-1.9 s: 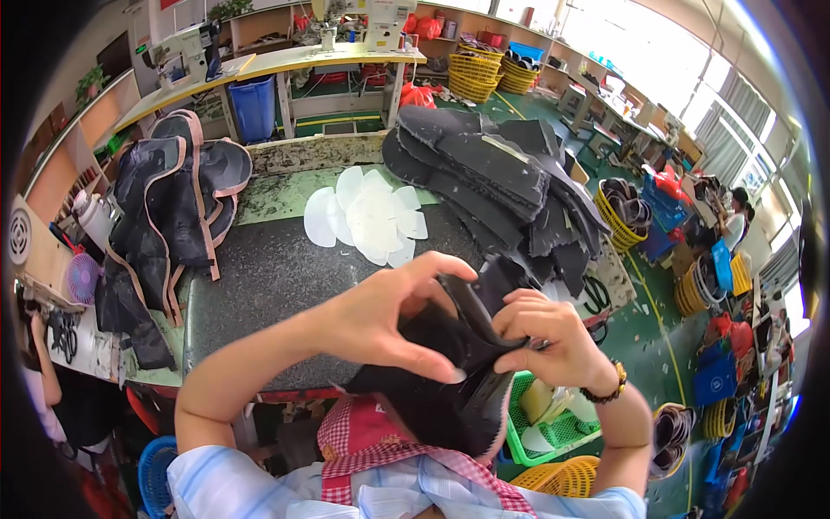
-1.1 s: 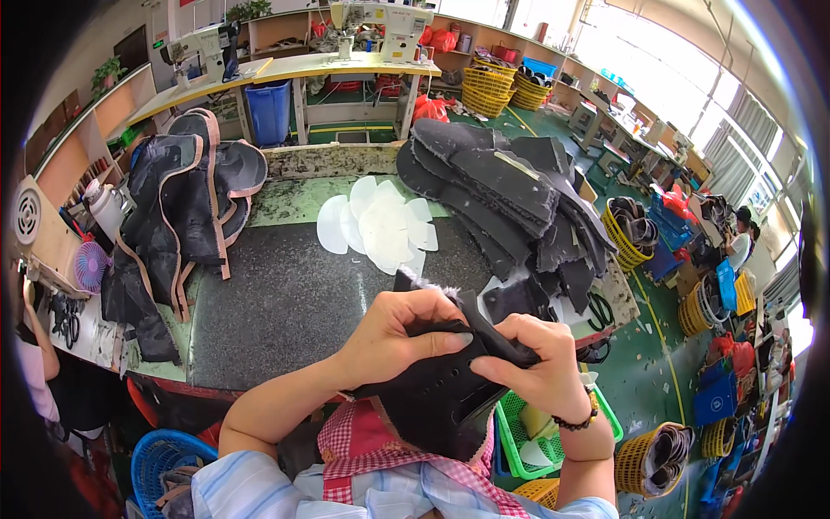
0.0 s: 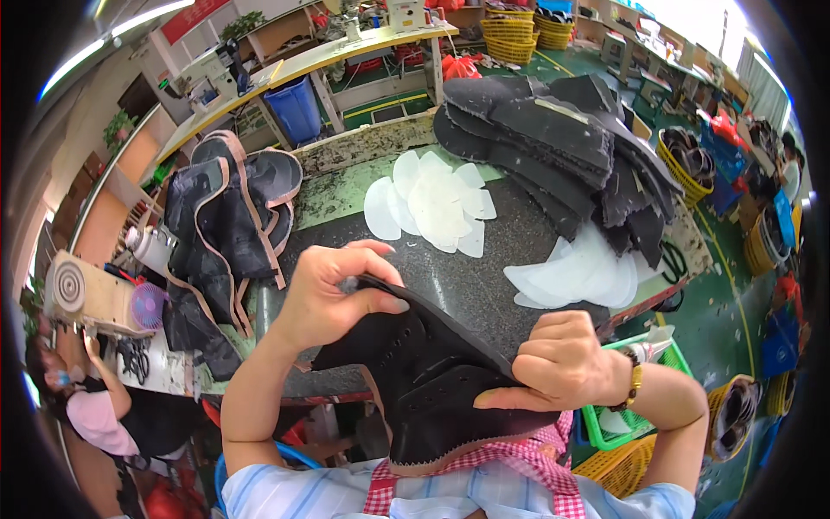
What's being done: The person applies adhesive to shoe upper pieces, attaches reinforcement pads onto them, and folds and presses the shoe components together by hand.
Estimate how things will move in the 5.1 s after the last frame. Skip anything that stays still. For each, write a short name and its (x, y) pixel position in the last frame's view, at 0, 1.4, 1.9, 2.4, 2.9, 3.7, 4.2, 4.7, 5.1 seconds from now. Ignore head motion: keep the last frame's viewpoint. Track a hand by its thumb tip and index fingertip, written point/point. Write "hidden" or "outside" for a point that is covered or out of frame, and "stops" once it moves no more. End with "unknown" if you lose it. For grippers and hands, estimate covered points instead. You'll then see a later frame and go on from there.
black fur-lined shoe upper with tan trim: (434, 383) (619, 242) (601, 245) (548, 223) (508, 298) (491, 305) (469, 301) (482, 292) (483, 295)
left hand: (396, 306)/(393, 293) (618, 223)/(617, 179) (629, 327)/(626, 195) (555, 190)/(552, 142) (458, 371)/(471, 363) (373, 379)/(407, 346) (475, 365)/(480, 314) (466, 356)/(475, 338) (469, 352)/(502, 322)
right hand: (488, 402)/(550, 378) (661, 225)/(632, 213) (620, 224)/(608, 216) (600, 256)/(615, 233) (505, 369)/(506, 354) (483, 353)/(496, 343) (557, 273)/(534, 278) (559, 308)/(566, 285) (559, 318)/(564, 300)

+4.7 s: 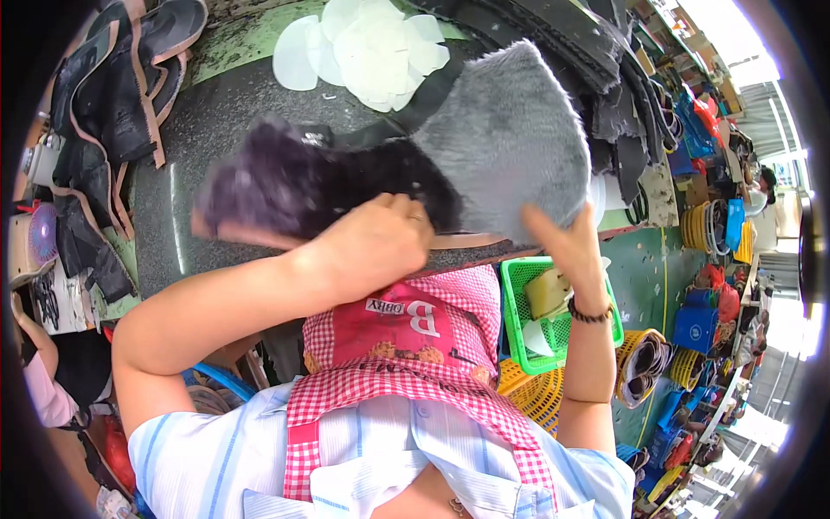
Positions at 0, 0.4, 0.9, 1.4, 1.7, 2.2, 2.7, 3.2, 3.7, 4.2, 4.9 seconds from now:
black fur-lined shoe upper with tan trim: (421, 169) (422, 172) (413, 175) (432, 183) (457, 197) (486, 270) (501, 307) (493, 386) (514, 368) (490, 377) (393, 194)
left hand: (390, 252)/(404, 227) (396, 247)/(444, 212) (380, 245)/(445, 216) (358, 187)/(379, 64) (386, 170)/(414, 129) (406, 265)/(422, 246) (450, 324)/(487, 300) (421, 402)/(431, 348) (444, 423)/(495, 385) (441, 390)/(483, 365) (447, 77)/(484, 64)
right hand: (523, 211)/(532, 184) (520, 224)/(524, 201) (512, 187)/(541, 178) (542, 248)/(556, 243) (566, 262)/(571, 241) (526, 249)/(542, 183) (543, 254)/(555, 247) (550, 404)/(554, 386) (528, 422)/(541, 396) (528, 435)/(540, 374) (459, 236)/(457, 194)

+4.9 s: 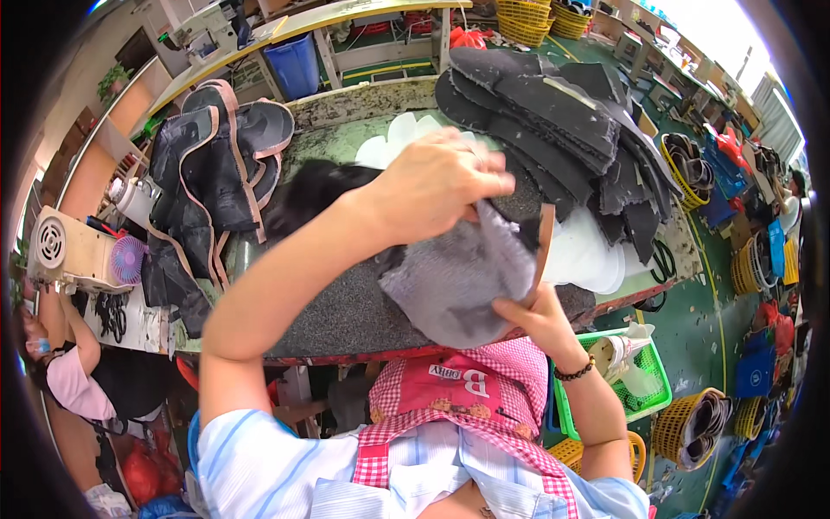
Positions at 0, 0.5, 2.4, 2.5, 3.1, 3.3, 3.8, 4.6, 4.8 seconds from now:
black fur-lined shoe upper with tan trim: (447, 272) (466, 250) (426, 257) (426, 253) (442, 273) (446, 265) (458, 249) (455, 256) (452, 254)
yellowish glue container: (606, 354) (606, 354) (606, 354) (606, 354) (606, 354) (606, 354) (606, 354) (585, 363) (583, 362)
left hand: (473, 193)/(494, 182) (428, 287)/(465, 242) (444, 315)/(457, 263) (449, 312)/(460, 263) (447, 261)/(435, 259) (449, 257)/(437, 256) (428, 248)/(415, 252) (439, 258)/(435, 258) (443, 257)/(437, 257)
right hand: (497, 304)/(496, 275) (568, 298)/(592, 257) (486, 303)/(484, 260) (482, 301)/(480, 262) (492, 256)/(489, 250) (508, 241)/(505, 230) (663, 417)/(664, 413) (589, 351)/(602, 352) (591, 355)/(604, 352)

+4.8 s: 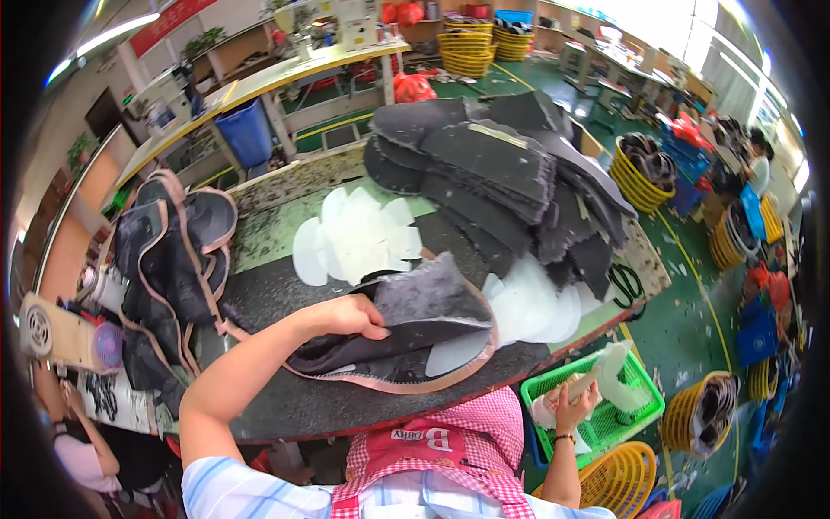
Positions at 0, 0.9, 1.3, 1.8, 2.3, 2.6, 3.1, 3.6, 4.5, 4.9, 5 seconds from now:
black fur-lined shoe upper with tan trim: (396, 331) (383, 326) (392, 326) (393, 338) (397, 338) (386, 337) (399, 340) (397, 333) (382, 348) (376, 342) (364, 343)
black glue brush: hidden hidden (557, 390) (560, 392) (608, 390) (385, 357) (464, 354) (625, 370) (538, 414) hidden hidden
left hand: (386, 336)/(382, 335) (367, 334)/(360, 336) (366, 332)/(355, 336) (383, 335)/(385, 337) (391, 329)/(398, 326) (391, 327)/(397, 329) (389, 330)/(396, 330) (378, 332)/(370, 336) (371, 402)/(389, 351) (348, 371)/(380, 339) (326, 372)/(366, 345)
right hand: (567, 389)/(581, 384) (620, 381)/(613, 381) (584, 382)/(602, 380) (567, 392)/(571, 392) (627, 372)/(617, 370) (379, 365)/(386, 349) (464, 355)/(472, 350) (640, 349)/(640, 362) (459, 413)/(428, 355) (437, 394)/(421, 346) (428, 380)/(425, 357)

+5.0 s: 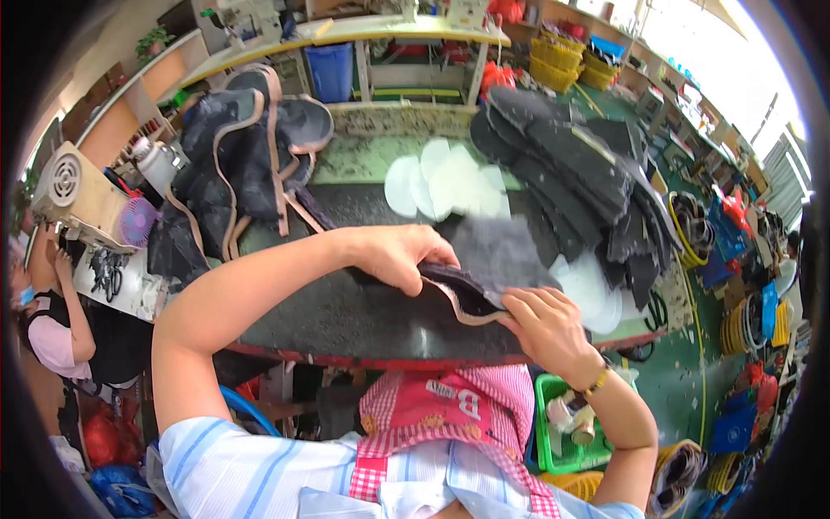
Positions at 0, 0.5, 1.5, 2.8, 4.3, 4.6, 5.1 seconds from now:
black fur-lined shoe upper with tan trim: (460, 270) (413, 386) (412, 444) (277, 339) (218, 475) (213, 488) hidden
left hand: (414, 288)/(455, 275) (361, 349)/(410, 346) (512, 417)/(523, 383) (326, 285)/(334, 224) (263, 484)/(248, 472) (256, 340)/(249, 334) (185, 252)/(175, 244)
right hand: (507, 320)/(515, 296) (488, 336)/(523, 327) (569, 348)/(561, 313) (485, 335)/(460, 280) (463, 291)/(460, 283) (454, 302)/(451, 293) (445, 318)/(442, 306)

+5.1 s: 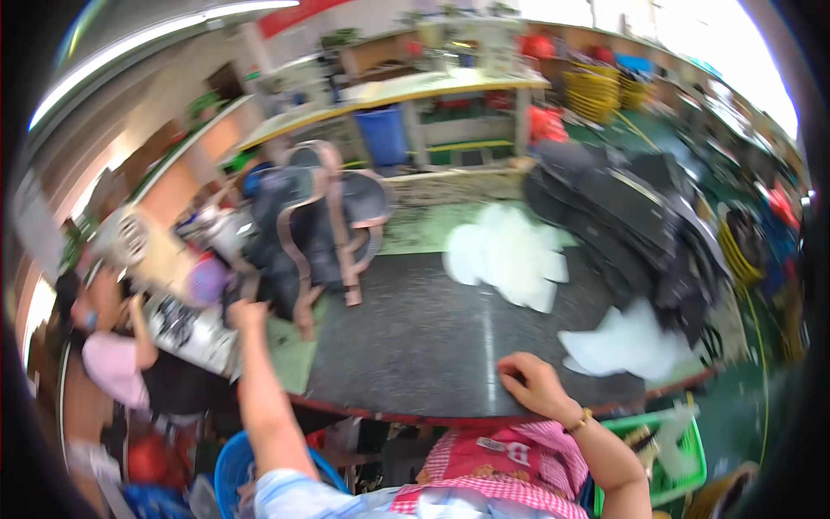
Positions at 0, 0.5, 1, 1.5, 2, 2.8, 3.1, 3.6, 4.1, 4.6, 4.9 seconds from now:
black shoe upper with tan trim: (335, 214) (380, 210) (499, 288) (496, 316) (500, 315) (500, 315) (500, 315) (500, 315) (500, 315) (500, 315) (481, 314)
white reinforcement pad: hidden hidden hidden (665, 357) (671, 355) (645, 361) (647, 360) (644, 356) (687, 366) (710, 370) (523, 377)
white reinforcement pad: hidden hidden hidden hidden hidden hidden hidden hidden (641, 351) (610, 342) (610, 342)
left hand: (259, 305)/(249, 297) (407, 269)/(415, 241) (476, 327)/(510, 291) (502, 391)/(519, 371) (602, 403)/(616, 371) (627, 392)/(632, 376) (626, 387)/(635, 371) (617, 386)/(621, 369) (621, 342)/(615, 340) (518, 385)/(527, 340) (463, 418)/(461, 378)
right hand: (506, 377)/(503, 366) (522, 368)/(522, 362) (655, 393)/(658, 386) (643, 389)/(653, 373) (672, 369)/(667, 372) (634, 390)/(629, 387) (629, 387)/(628, 389) (625, 386)/(625, 382) (707, 391)/(702, 398) (728, 393)/(732, 372) (580, 366)/(578, 358)

